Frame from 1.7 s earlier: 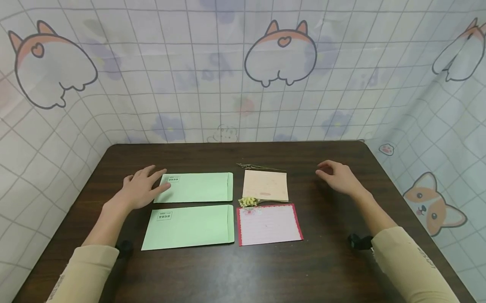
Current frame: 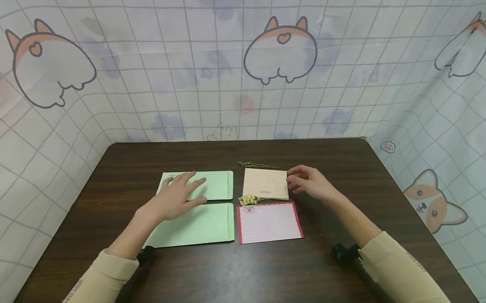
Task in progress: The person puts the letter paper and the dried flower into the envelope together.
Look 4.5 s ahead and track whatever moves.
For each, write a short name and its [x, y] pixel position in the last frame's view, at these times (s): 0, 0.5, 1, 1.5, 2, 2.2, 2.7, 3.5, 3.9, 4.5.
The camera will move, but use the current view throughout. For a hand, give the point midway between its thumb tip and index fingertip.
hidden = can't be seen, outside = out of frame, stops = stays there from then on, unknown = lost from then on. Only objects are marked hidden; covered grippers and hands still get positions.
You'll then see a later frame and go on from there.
left hand: [207, 187] [217, 200] [218, 211] [214, 219] [213, 221] [213, 220] stops
right hand: [286, 176] [274, 182] [257, 192] [243, 201] [236, 208] [234, 210] [229, 209] [228, 209] [232, 208] [255, 205]

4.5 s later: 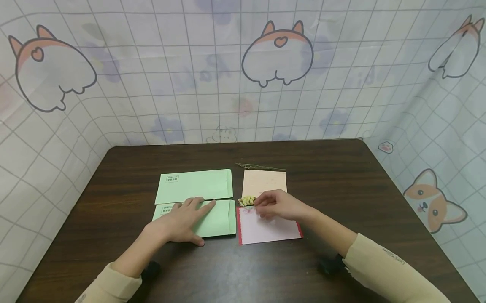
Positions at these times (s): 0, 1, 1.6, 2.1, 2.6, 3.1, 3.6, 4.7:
red-bordered pink letter paper: [268, 223] [268, 223] [269, 223] [270, 219] [270, 218] [271, 215] [266, 208] [259, 216]
right hand: [254, 206] [285, 203] [287, 205] [288, 201] [288, 197] [290, 194] [287, 191] [280, 199]

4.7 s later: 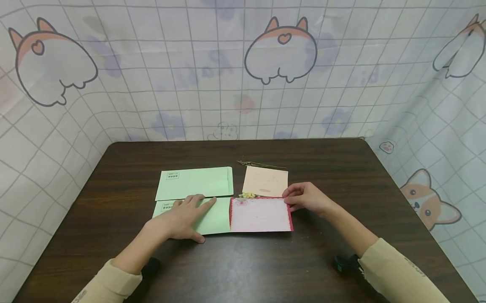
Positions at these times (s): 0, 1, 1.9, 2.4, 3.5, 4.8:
red-bordered pink letter paper: [260, 215] [249, 214] [240, 214] [233, 215] [217, 217] [231, 217]
right hand: [281, 197] [272, 196] [266, 196] [260, 199] [247, 201] [236, 200]

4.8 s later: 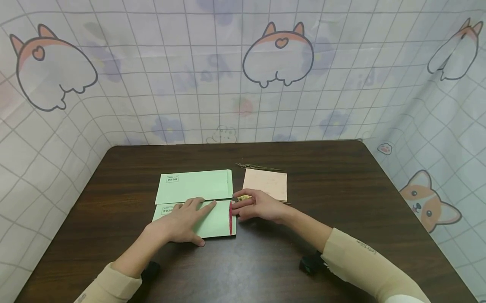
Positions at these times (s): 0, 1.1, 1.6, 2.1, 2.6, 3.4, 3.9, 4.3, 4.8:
yellow dried flower: [245, 198] [245, 198] [245, 198] [245, 198] [256, 200] [257, 200] [256, 198] [255, 203] [253, 206]
right hand: [236, 202] [258, 207] [275, 201] [283, 199] [285, 201] [286, 202] [285, 202] stops

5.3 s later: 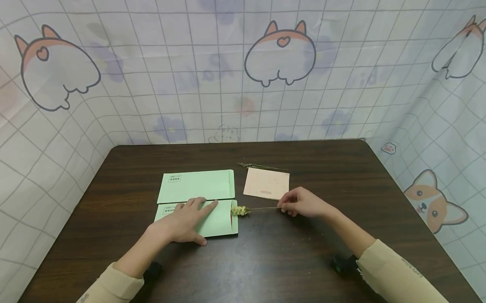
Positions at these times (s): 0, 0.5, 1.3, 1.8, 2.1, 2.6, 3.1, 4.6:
yellow dried flower: [249, 210] [245, 211] [239, 212] [238, 213] [238, 213] [236, 214] [236, 215] [232, 215]
right hand: [279, 205] [275, 206] [264, 207] [262, 209] [258, 208] [253, 210] [248, 212] [233, 211]

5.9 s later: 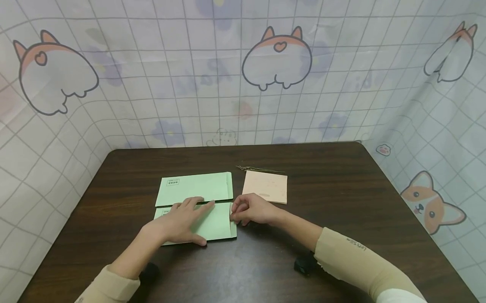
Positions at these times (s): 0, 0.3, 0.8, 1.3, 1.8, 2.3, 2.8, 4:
left hand: [212, 218] [210, 203] [206, 186] stops
right hand: [232, 213] [237, 203] [236, 186] [231, 180] [230, 179] [227, 182] [226, 180] [274, 178]

